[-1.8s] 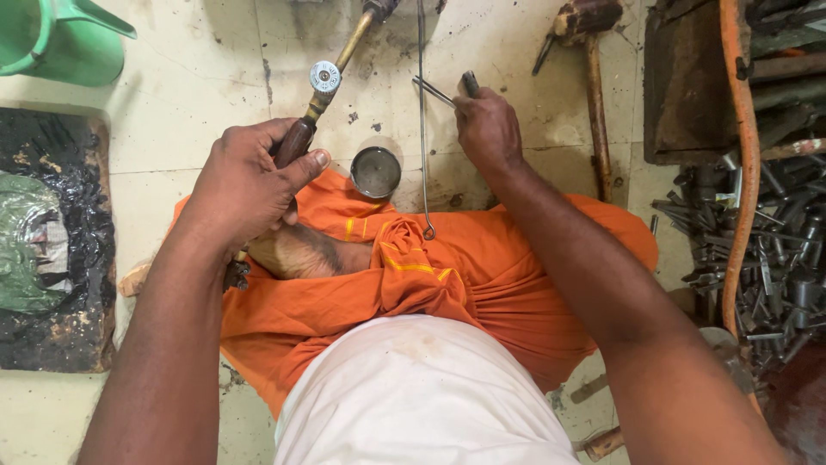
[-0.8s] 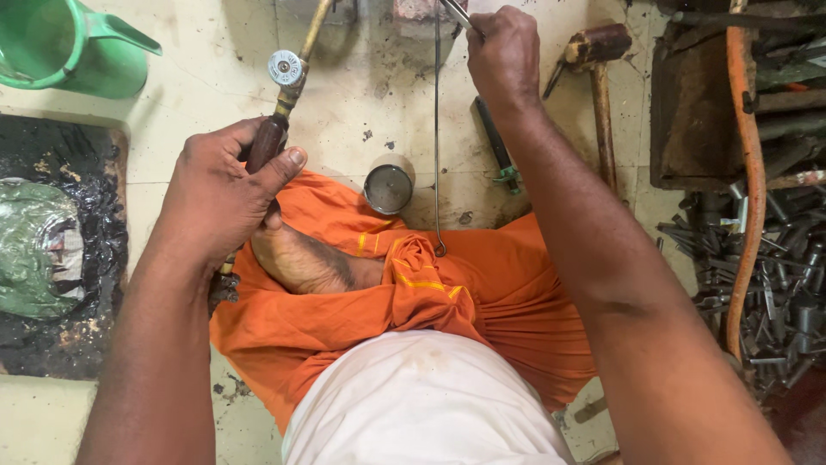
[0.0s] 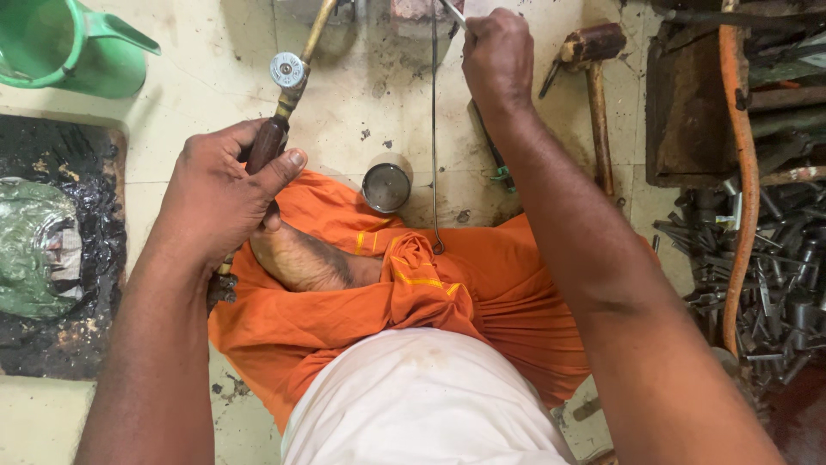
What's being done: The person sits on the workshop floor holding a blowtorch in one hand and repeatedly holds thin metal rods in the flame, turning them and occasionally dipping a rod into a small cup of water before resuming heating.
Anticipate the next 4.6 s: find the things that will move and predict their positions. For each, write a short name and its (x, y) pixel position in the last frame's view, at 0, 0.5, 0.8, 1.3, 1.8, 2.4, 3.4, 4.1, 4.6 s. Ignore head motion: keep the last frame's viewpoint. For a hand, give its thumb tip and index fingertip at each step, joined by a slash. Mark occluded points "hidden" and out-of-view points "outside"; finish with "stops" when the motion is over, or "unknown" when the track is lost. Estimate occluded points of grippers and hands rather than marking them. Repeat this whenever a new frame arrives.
brass blowtorch with wooden handle: (289, 94) (291, 107) (291, 121) (288, 127) (284, 128) (313, 133) (342, 127) stops
steel tweezers: (456, 13) (475, 71) (464, 122) (453, 131) stops
long thin metal rod with loop end: (434, 125) (434, 125) (434, 125) (442, 127) (433, 120) (447, 124) stops
left hand: (302, 157)/(295, 153) (302, 171)/(293, 166) (301, 184)/(297, 178) (301, 188)/(291, 194) (297, 190)/(285, 192) (320, 192)/(308, 196) (346, 186)/(327, 196) (338, 185)/(326, 187) (342, 185)/(328, 190)
right hand: (470, 31)/(468, 26) (484, 88)/(492, 92) (475, 129)/(477, 118) (435, 153)/(441, 128) (429, 135)/(431, 111) (443, 141)/(448, 117) (447, 138)/(453, 115) (441, 145)/(445, 120) (447, 146)/(452, 122)

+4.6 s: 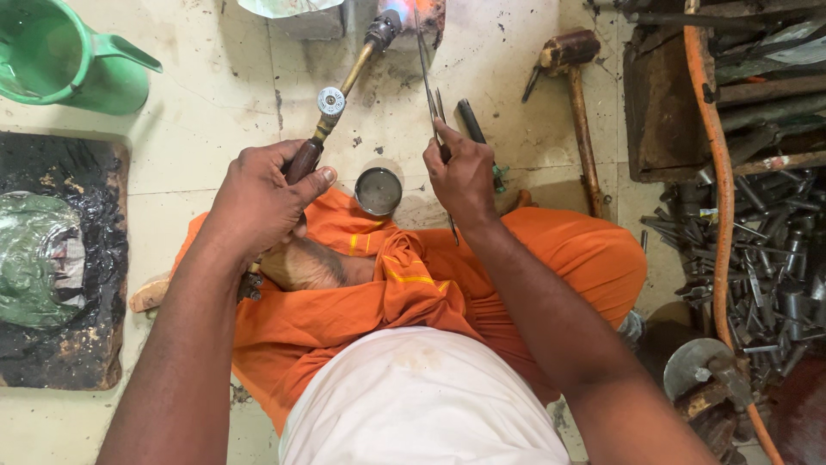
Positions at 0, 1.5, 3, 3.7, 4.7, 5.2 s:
brass blowtorch with wooden handle: (327, 121) (340, 133) (337, 120) stops
long thin metal rod with loop end: (434, 125) (390, 136) (537, 92) (525, 93) stops
left hand: (332, 174)/(320, 180) (343, 188)/(330, 193) (341, 173)/(321, 188) (338, 176)/(328, 178) stops
right hand: (433, 142)/(437, 119) (343, 150)/(363, 100) (552, 108)/(543, 83) (538, 107)/(535, 91) (531, 106)/(529, 91) (530, 104)/(529, 90)

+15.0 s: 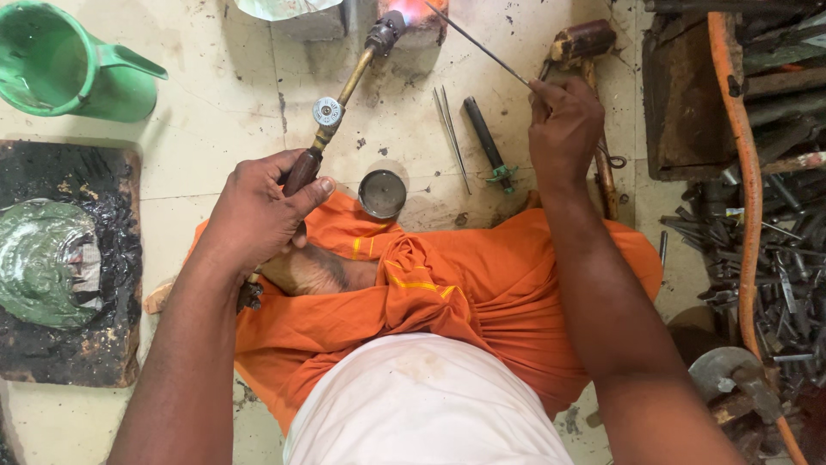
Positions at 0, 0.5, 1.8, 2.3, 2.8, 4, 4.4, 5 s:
brass blowtorch with wooden handle: (325, 132) (330, 130) (299, 133) hidden hidden (302, 130) (297, 106) (327, 116)
long thin metal rod with loop end: (527, 84) (527, 79) (454, 153) (418, 169) (428, 148) stops
grey metal tin cup: hidden hidden (638, 341) (638, 341) (638, 341) (520, 91) (573, 49) (560, 44)
wooden-handled mallet: (596, 103) (596, 103) (596, 103) (596, 103) (596, 103) (596, 103) (628, 68) (609, 88)
left hand: (333, 185)/(326, 183) (336, 184)/(327, 182) (317, 193)/(301, 203) unknown
right hand: (537, 98)/(532, 80) (536, 93)/(535, 77) (458, 164)/(464, 142) (421, 216)/(435, 180) (499, 231)/(516, 197) (539, 91)/(544, 84) (579, 53)/(596, 59) (413, 182)/(441, 136)

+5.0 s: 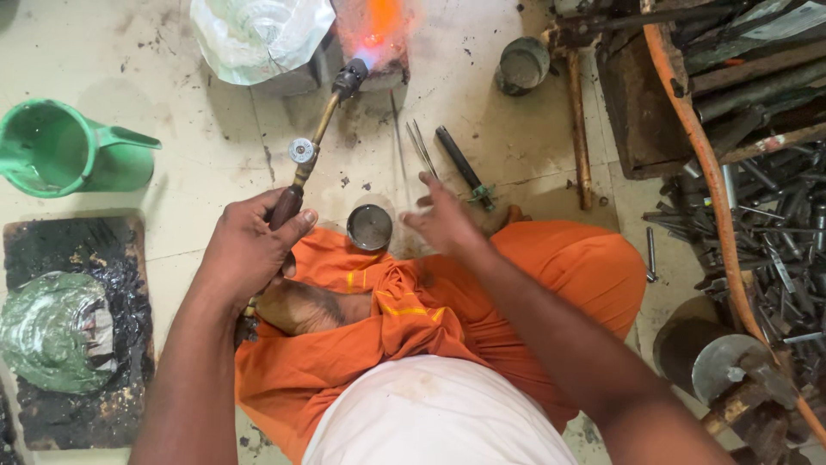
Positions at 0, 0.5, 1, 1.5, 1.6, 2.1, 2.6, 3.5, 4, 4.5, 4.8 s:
long thin metal rod with loop end: (403, 174) (437, 186) (486, 119) (482, 128) (482, 129) (473, 130) (468, 136) (470, 140) (469, 127) (467, 126) (478, 126)
right hand: (400, 214)/(422, 167) (438, 204)/(432, 199) (509, 145)/(494, 125) (501, 147)/(491, 131) (500, 148)/(490, 133) (492, 150)/(480, 131) (487, 156)/(473, 137) (486, 156)/(475, 138) (483, 141)/(470, 125) (484, 145)/(472, 125) (492, 145)/(480, 123)

